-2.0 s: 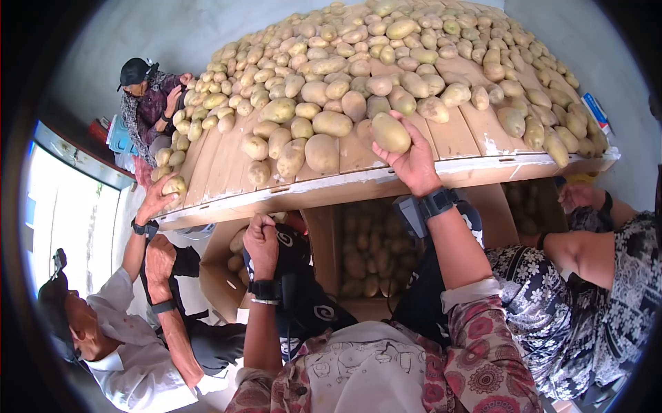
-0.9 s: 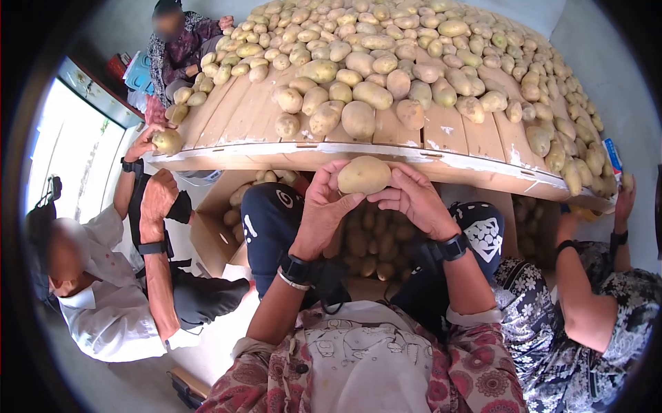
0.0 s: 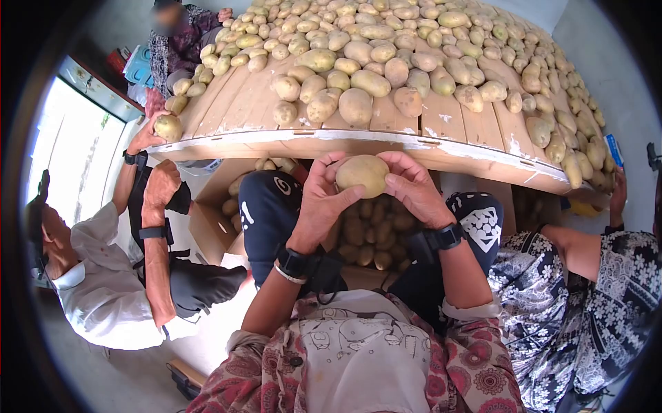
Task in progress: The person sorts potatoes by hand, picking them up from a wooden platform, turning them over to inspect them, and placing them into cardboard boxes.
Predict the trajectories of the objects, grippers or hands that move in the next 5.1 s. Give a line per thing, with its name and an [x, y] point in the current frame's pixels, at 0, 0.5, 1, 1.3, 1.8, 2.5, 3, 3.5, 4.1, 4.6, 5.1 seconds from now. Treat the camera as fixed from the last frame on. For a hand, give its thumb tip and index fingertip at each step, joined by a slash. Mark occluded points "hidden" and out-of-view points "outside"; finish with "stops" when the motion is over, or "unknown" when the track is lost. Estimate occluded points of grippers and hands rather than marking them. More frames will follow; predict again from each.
oval yellow potato: [363, 176] [362, 167] [362, 160] [362, 160] [364, 164] [363, 169] [364, 171] [370, 170] [378, 170] [376, 182] [367, 195]
left hand: [360, 185]/[348, 154] [367, 188]/[345, 151] [368, 180]/[346, 149] [354, 170]/[340, 149] [339, 160]/[340, 159] [347, 173]/[339, 158] [348, 175]/[340, 159] [371, 184]/[350, 157] [370, 189]/[368, 161] [374, 203]/[362, 176] [362, 212]/[349, 195]
right hand: [387, 177]/[378, 155] [386, 177]/[377, 152] [384, 170]/[374, 146] [392, 162]/[382, 149] [388, 170]/[381, 162] [384, 179]/[379, 163] [385, 181]/[380, 165] [389, 166]/[372, 157] [392, 169]/[378, 149] [384, 177]/[367, 170] [374, 185]/[361, 184]

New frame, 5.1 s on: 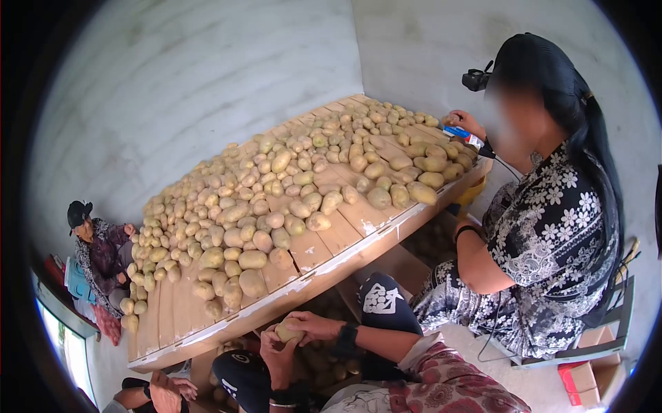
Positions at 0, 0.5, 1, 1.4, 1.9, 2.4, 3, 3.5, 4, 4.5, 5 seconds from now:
oval yellow potato: [290, 330] [295, 319] [289, 326] [291, 322] [306, 285] [311, 311] hidden hidden hidden hidden hidden
large oblong tan potato: [252, 283] [252, 283] [252, 283] [252, 283] [252, 283] [252, 283] [252, 283] [252, 283] [252, 283] [249, 279] [284, 296]
left hand: [295, 341]/[279, 336] [292, 326]/[280, 316] [292, 334]/[276, 327] [285, 332]/[277, 324] [248, 348]/[249, 346] [259, 352]/[264, 347] [256, 355]/[265, 346] [264, 341]/[263, 336] [283, 345]/[274, 337] [278, 342]/[262, 334] [280, 345]/[260, 334]
right hand: [287, 323]/[283, 326] [297, 307]/[287, 315] [289, 311]/[281, 324] [291, 309]/[283, 320] [307, 270]/[297, 275] [300, 303]/[305, 307] [311, 300]/[310, 295] [284, 298]/[288, 305] [256, 285]/[258, 265] [247, 290]/[247, 265] [286, 277]/[268, 291]

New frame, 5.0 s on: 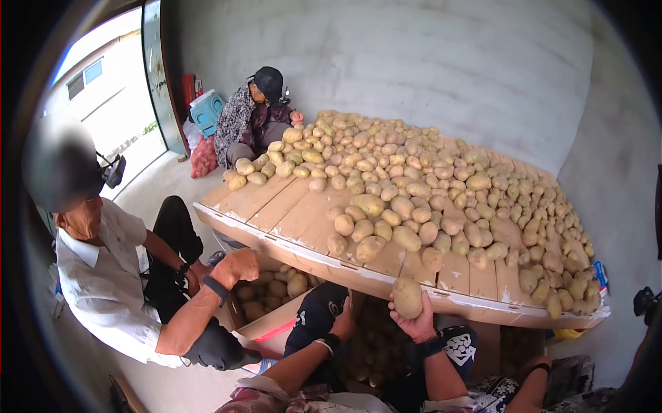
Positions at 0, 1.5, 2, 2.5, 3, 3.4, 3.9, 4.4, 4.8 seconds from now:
large oblong tan potato: [408, 297] [370, 328] [373, 311] [391, 312] [394, 311] [397, 312] [406, 320] [371, 312] [369, 321]
left hand: [351, 319]/[345, 296] [356, 305]/[381, 312] [376, 297]/[380, 293] [394, 311]/[398, 285] [376, 288]/[391, 294] [381, 292]/[394, 298] [397, 316]/[397, 314] [360, 299]/[372, 300] [363, 309]/[365, 311]
right hand: [427, 287]/[400, 283] [374, 315]/[370, 310] [419, 296]/[406, 295] [424, 301]/[414, 301] [415, 317]/[406, 300] [421, 313]/[408, 300] [423, 312]/[411, 308] [431, 303]/[411, 306] [406, 310]/[380, 321]

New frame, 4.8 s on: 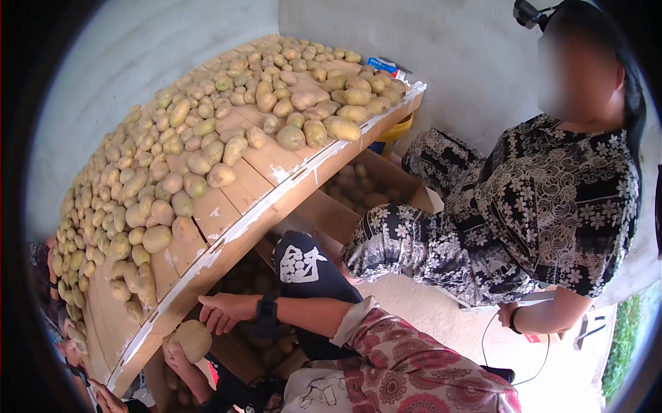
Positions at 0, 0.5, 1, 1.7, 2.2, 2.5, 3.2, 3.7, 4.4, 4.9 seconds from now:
large oblong tan potato: [192, 341] [219, 342] [182, 351] [178, 379] [213, 347] [213, 346] [220, 343] [219, 342] [211, 347] [205, 322]
left hand: [172, 343]/[181, 337] [221, 355]/[203, 333] [170, 350]/[181, 332] [151, 363]/[155, 345] [210, 344]/[207, 337] [210, 342]/[207, 333] [216, 339]/[213, 330] [214, 338]/[213, 331] [204, 343]/[204, 334] [202, 331]/[192, 314]
right hand: [200, 296]/[205, 324] [206, 324]/[207, 337] [180, 359]/[170, 343] unknown

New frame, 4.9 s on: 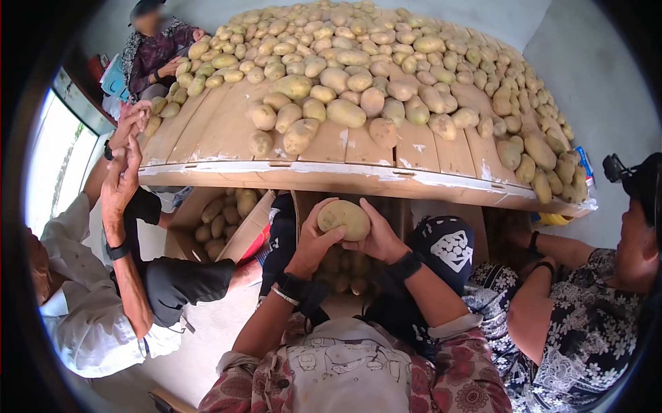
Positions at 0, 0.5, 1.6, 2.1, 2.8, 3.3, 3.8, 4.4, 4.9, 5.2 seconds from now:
large oblong tan potato: [343, 220] [346, 235] [348, 233] [355, 219] [348, 216] [351, 222] [348, 212] [353, 212] [360, 220] [356, 231]
left hand: [342, 227]/[340, 203] [141, 208]/[147, 184] [138, 210]/[141, 197] [290, 203]/[297, 185] [330, 209]/[337, 210] [335, 214]/[347, 225] [347, 227]/[331, 194] [348, 224]/[341, 200] [361, 239]/[348, 203] [366, 246]/[355, 218]
right hand: [361, 200]/[337, 212] [355, 217]/[341, 218] [352, 218]/[340, 214] [373, 196]/[350, 201] [364, 203]/[350, 204] [369, 200]/[352, 217] [370, 193]/[354, 193] [372, 198]/[362, 190] [375, 197]/[364, 200] [367, 203]/[362, 202]

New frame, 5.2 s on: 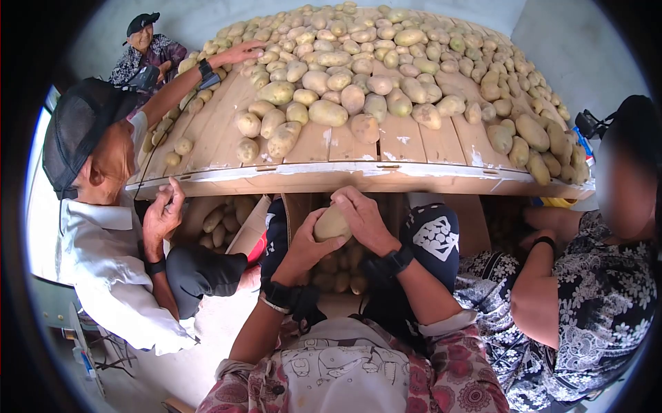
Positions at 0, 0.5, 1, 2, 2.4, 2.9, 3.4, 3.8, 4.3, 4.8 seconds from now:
large oblong tan potato: [334, 224] [309, 215] [317, 196] [322, 211] [325, 206] [327, 205] [320, 206] [322, 202] [323, 204] [303, 219]
left hand: [343, 237]/[334, 211] [283, 203]/[325, 212] [318, 212]/[303, 185] [309, 204]/[308, 202] [301, 199]/[310, 199] [328, 222]/[313, 187] [287, 197]/[321, 208] [277, 195]/[323, 208] [290, 195]/[322, 205] [289, 205]/[296, 204]
right hand: [341, 195]/[339, 196] [338, 157]/[329, 161] [340, 170]/[323, 179] [335, 183]/[317, 194] [338, 176]/[316, 202] [347, 169]/[324, 208] [336, 177]/[315, 186] [335, 177]/[318, 185] [343, 167]/[317, 185] [459, 139]/[430, 124]

